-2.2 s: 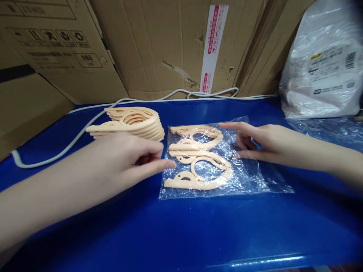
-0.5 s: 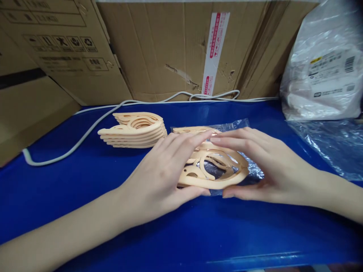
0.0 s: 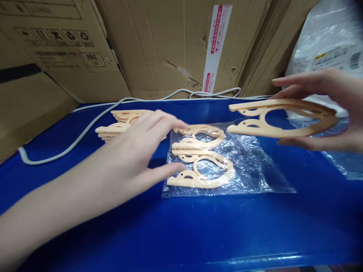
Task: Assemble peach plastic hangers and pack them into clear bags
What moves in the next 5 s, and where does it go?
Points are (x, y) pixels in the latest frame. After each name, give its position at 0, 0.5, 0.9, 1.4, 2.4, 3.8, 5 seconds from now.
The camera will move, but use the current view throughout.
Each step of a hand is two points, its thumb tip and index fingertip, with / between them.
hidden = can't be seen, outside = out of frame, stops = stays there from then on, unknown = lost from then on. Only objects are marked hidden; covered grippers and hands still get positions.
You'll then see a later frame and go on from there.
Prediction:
peach folding hanger: (249, 154) (272, 149) (274, 147) (266, 154) (208, 167) stops
left hand: (187, 164)/(190, 132) (167, 184)/(149, 188) (172, 189)/(150, 193) (170, 185)/(151, 194) (173, 197)/(160, 195) (180, 157)/(166, 163) (171, 195)/(157, 197)

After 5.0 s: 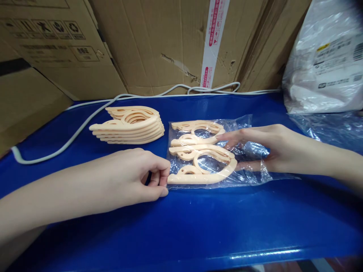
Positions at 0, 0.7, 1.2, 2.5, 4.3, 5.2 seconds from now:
peach folding hanger: (129, 118) (129, 118) (129, 118) (129, 119) (285, 130) (220, 144)
left hand: (166, 193)/(151, 195) (176, 190)/(152, 195) (175, 187)/(146, 192) (125, 131)/(126, 94) (201, 178)/(199, 123) (203, 175)/(195, 131)
right hand: (237, 170)/(223, 150) (239, 172)/(226, 151) (235, 171)/(223, 152) (246, 143)/(229, 125) (279, 136)/(260, 108) (250, 158)/(229, 111)

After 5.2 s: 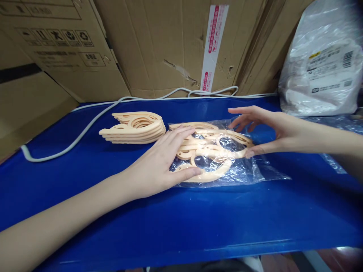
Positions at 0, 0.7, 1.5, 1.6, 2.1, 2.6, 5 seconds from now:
clear plastic bag: (221, 154) (219, 153) (229, 155) (229, 156) (237, 167) (234, 168) (196, 108)
peach folding hanger: (218, 144) (201, 146) hidden hidden hidden hidden hidden
left hand: (203, 171)/(195, 131) (200, 166)/(197, 135) (243, 189)/(239, 148) (246, 194)/(237, 148) (262, 233)/(254, 165) (253, 179)/(273, 160) (206, 121)/(205, 93)
right hand: (245, 156)/(226, 113) (227, 153)/(216, 122) (243, 122)/(228, 113) (238, 129)/(226, 122) (239, 125)/(241, 129) unknown

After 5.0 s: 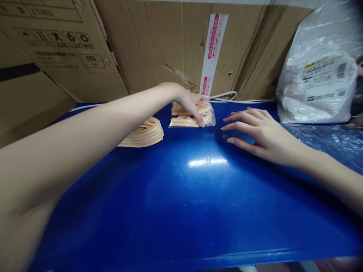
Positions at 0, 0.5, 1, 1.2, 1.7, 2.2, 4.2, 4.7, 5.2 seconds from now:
clear plastic bag: (194, 113) (202, 112) stops
crinkled clear plastic bag: (335, 145) (299, 161) (263, 178) (247, 185) (235, 195) (228, 181) (221, 183) (220, 189) (220, 187)
left hand: (204, 127)/(203, 98) (207, 125)/(211, 103) (232, 200)/(226, 169) (207, 179)/(196, 168) (191, 177)/(187, 142) (173, 155)/(183, 142) (186, 168)/(189, 155) (191, 201)/(194, 152) (208, 258)/(212, 184)

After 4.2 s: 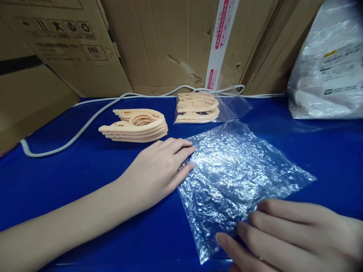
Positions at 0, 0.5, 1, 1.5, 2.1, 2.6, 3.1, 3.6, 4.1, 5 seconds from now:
crinkled clear plastic bag: (235, 181) (232, 187) (231, 186) (229, 177) (234, 172) (237, 172) (238, 169) (236, 173) (231, 177) (230, 177)
left hand: (193, 164)/(196, 150) (199, 199)/(201, 147) (220, 262)/(222, 182) (227, 263)/(248, 234) (194, 196)/(198, 151) (195, 195)/(197, 136) unknown

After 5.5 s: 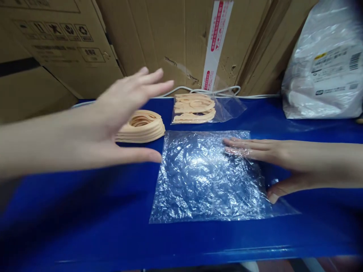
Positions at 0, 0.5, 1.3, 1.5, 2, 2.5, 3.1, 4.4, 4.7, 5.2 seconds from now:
peach folding hanger: (139, 120) (139, 120) (136, 118) (158, 110) (212, 163) (209, 161) (210, 160) (208, 163) (214, 164) hidden
left hand: (162, 155)/(167, 86) (130, 132)/(135, 95) (126, 128)/(132, 91) (148, 131)/(150, 88) (204, 191)/(206, 138) (203, 198)/(207, 137) (202, 193)/(204, 131) (200, 186)/(202, 135) (204, 191)/(205, 134) (196, 199)/(196, 127)

